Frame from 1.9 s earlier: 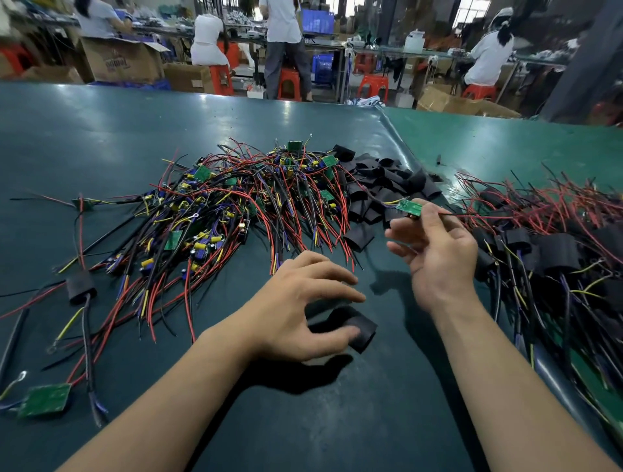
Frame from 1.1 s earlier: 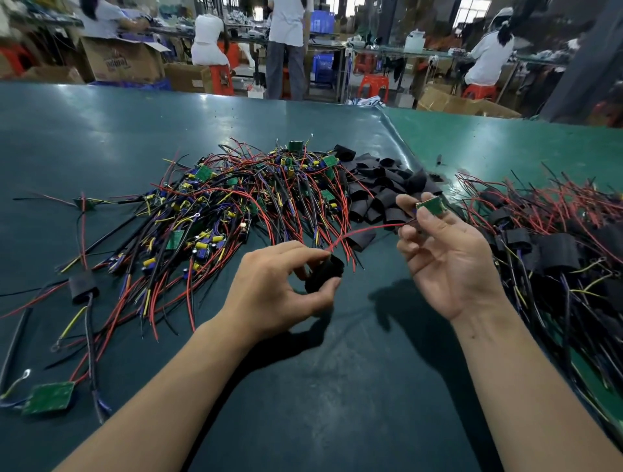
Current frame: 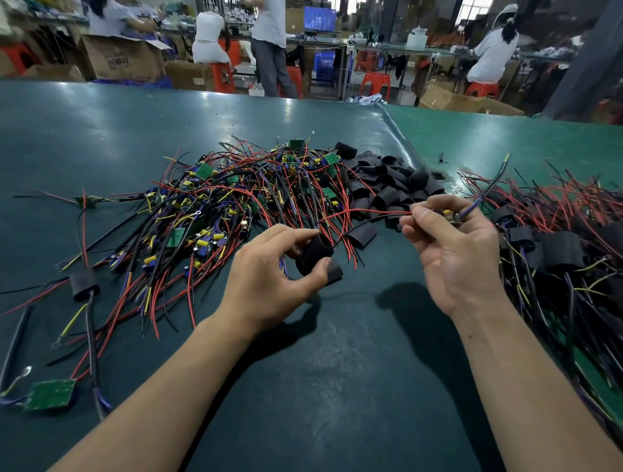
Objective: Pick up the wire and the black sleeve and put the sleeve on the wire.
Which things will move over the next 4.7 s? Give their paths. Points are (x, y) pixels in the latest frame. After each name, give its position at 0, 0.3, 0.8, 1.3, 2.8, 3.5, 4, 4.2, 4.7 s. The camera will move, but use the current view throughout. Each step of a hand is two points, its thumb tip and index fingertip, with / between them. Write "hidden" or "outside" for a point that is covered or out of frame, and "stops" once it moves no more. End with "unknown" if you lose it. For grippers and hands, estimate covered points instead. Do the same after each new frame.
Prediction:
wire with green circuit board: (447, 214) (440, 220) (437, 223) (367, 238) (349, 240) (342, 245) (338, 243) (335, 251) hidden
black sleeve: (313, 254) (305, 247) (307, 248) (319, 260) (325, 244) (323, 248) (321, 245) (323, 254) hidden
left hand: (330, 256)/(320, 231) (318, 248)/(308, 222) (321, 251)/(311, 224) (332, 265)/(323, 238) (325, 252)/(331, 228) (332, 255)/(331, 226) (331, 252)/(328, 222) (338, 263)/(333, 228) (330, 271)/(326, 250)
right hand: (413, 210)/(430, 203) (403, 216)/(419, 207) (400, 220)/(415, 216) (359, 240)/(357, 213) (352, 245)/(356, 238) (350, 248)/(347, 238) (353, 241)/(346, 231) (338, 250)/(326, 249) (497, 215)/(488, 223)

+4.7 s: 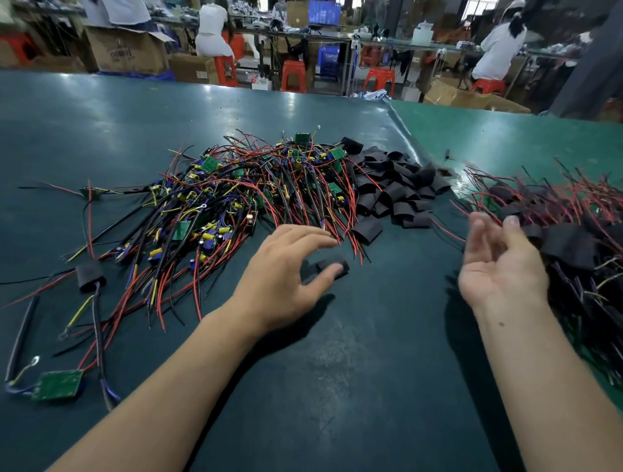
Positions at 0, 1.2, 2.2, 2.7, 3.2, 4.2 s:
black sleeve: (332, 267) (337, 284) (333, 284) (333, 284) (333, 284) (326, 287)
wire with green circuit board: hidden hidden (204, 230) (202, 228) (202, 186) (439, 229)
left hand: (337, 266)/(333, 245) (284, 229)/(280, 223) (218, 228)/(204, 218) (218, 230)/(201, 222) (198, 185)/(190, 183) (346, 297)/(351, 283)
right hand: (506, 212)/(497, 220) (342, 257)/(341, 262) (350, 261)/(348, 268) (350, 262)/(348, 269) (347, 260)/(347, 271) (448, 194)/(438, 205)

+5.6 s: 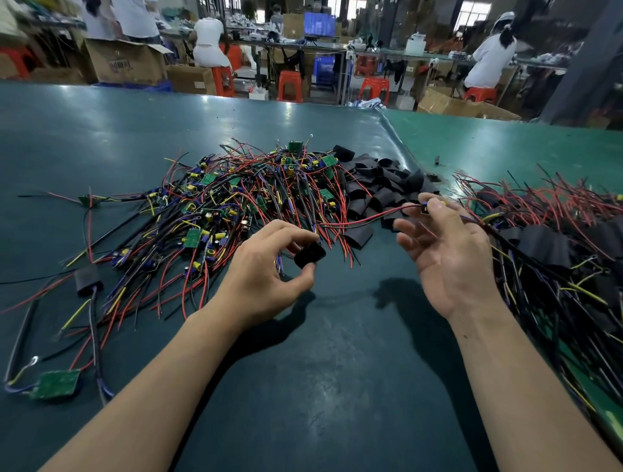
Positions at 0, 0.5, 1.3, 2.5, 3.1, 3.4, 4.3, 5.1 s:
black sleeve: (310, 254) (318, 262) (317, 262) (325, 254) (321, 253) (324, 255) (327, 252) hidden
wire with green circuit board: (428, 207) (438, 217) (408, 221) (349, 247) (341, 251) (343, 253) (340, 250) hidden
left hand: (311, 265)/(317, 237) (321, 274)/(328, 237) (323, 273)/(330, 239) (327, 266)/(330, 233) (324, 264)/(327, 233) (324, 262)/(330, 239) (327, 260)/(328, 234) (290, 238)/(282, 222)
right hand: (428, 202)/(421, 197) (407, 213)/(422, 204) (386, 218)/(391, 210) (357, 230)/(362, 236) (348, 236)/(356, 246) (346, 236)/(354, 246) (341, 251)/(343, 251) (460, 219)/(455, 226)

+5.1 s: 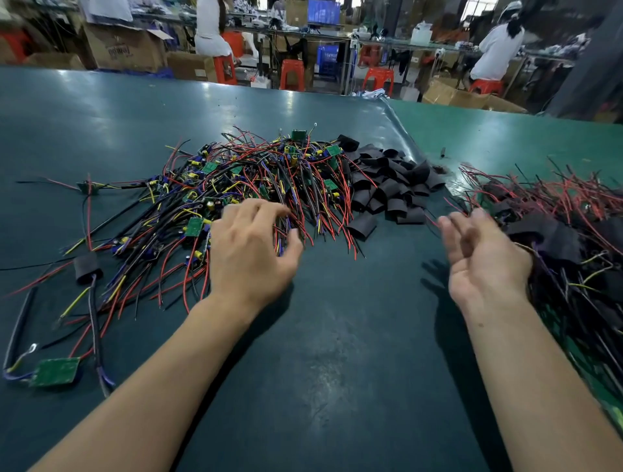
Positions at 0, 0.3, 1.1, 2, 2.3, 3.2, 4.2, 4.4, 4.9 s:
wire with green circuit board: hidden (210, 219) (246, 249) (386, 215) (377, 215) (362, 236) (397, 239) (393, 246) (386, 238)
black sleeve: (362, 226) (362, 226) (362, 226) (362, 226) hidden hidden (346, 269) (343, 269) (330, 276)
left hand: (292, 227)/(284, 211) (224, 229)/(209, 219) (225, 173)/(246, 195) (335, 247)/(333, 226) (326, 237)/(332, 223) (280, 198)/(244, 166) (334, 278)/(337, 261) (330, 278)/(343, 247) (338, 280)/(332, 265)
right hand: (467, 210)/(462, 217) (407, 217)/(404, 222) (348, 235)/(343, 230) (416, 198)/(399, 197) (395, 205)/(363, 195) (350, 231)/(346, 231) (393, 203)/(372, 214) (392, 232)/(389, 224) (387, 258)/(363, 219)

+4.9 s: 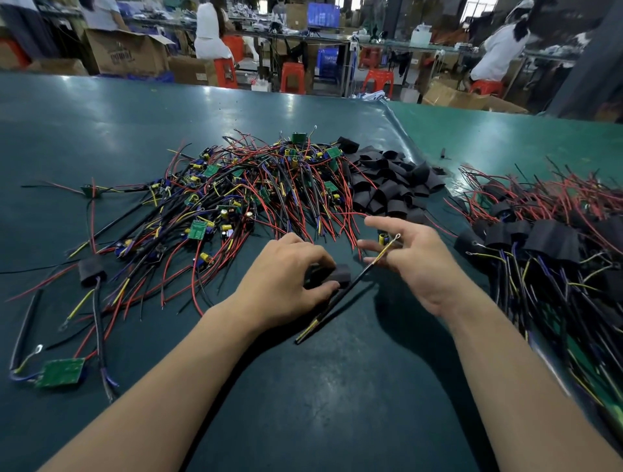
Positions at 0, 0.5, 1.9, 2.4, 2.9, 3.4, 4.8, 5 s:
wire with green circuit board: (386, 239) (439, 209) (441, 223) (436, 214) (429, 228) (426, 229) (351, 238) (350, 234)
black sleeve: (331, 277) (314, 245) (317, 235) (314, 239) (314, 232) (318, 236) (325, 245) (323, 244)
left hand: (339, 281)/(333, 266) (321, 250)/(316, 223) (321, 246)/(314, 213) (320, 251)/(315, 219) (318, 243)/(311, 211) (321, 248)/(316, 213) (329, 256)/(330, 232) (329, 253)/(330, 230)
right hand: (388, 259)/(363, 220) (415, 202)/(431, 194) (407, 220)/(421, 205) (400, 212)/(413, 198) (404, 224)/(416, 213) (402, 227)/(415, 216) (360, 227)/(365, 224) (360, 231)/(360, 222)

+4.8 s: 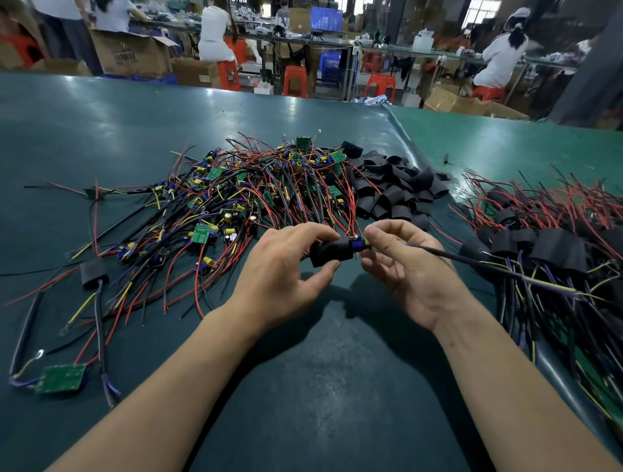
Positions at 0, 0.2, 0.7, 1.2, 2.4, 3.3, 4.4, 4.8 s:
wire with green circuit board: (357, 244) (357, 241) (355, 246) (348, 240) (425, 205) hidden hidden hidden
black sleeve: (331, 251) (329, 250) (329, 251) (327, 246) (416, 199) hidden hidden hidden
wire with green circuit board: hidden hidden hidden hidden hidden (245, 227) (314, 277) (385, 276)
left hand: (335, 262)/(336, 238) (335, 259)/(336, 236) (336, 261)/(339, 238) (334, 257)/(334, 229) (313, 231)/(314, 208) (243, 238)/(240, 220) (350, 271)/(346, 237) (345, 271)/(328, 274)
right hand: (367, 234)/(372, 231) (367, 237)/(367, 229) (365, 238)/(373, 242) (358, 242)/(356, 238) (426, 201)/(423, 212) (432, 215)/(425, 204) (353, 256)/(340, 232) (446, 199)/(426, 205)

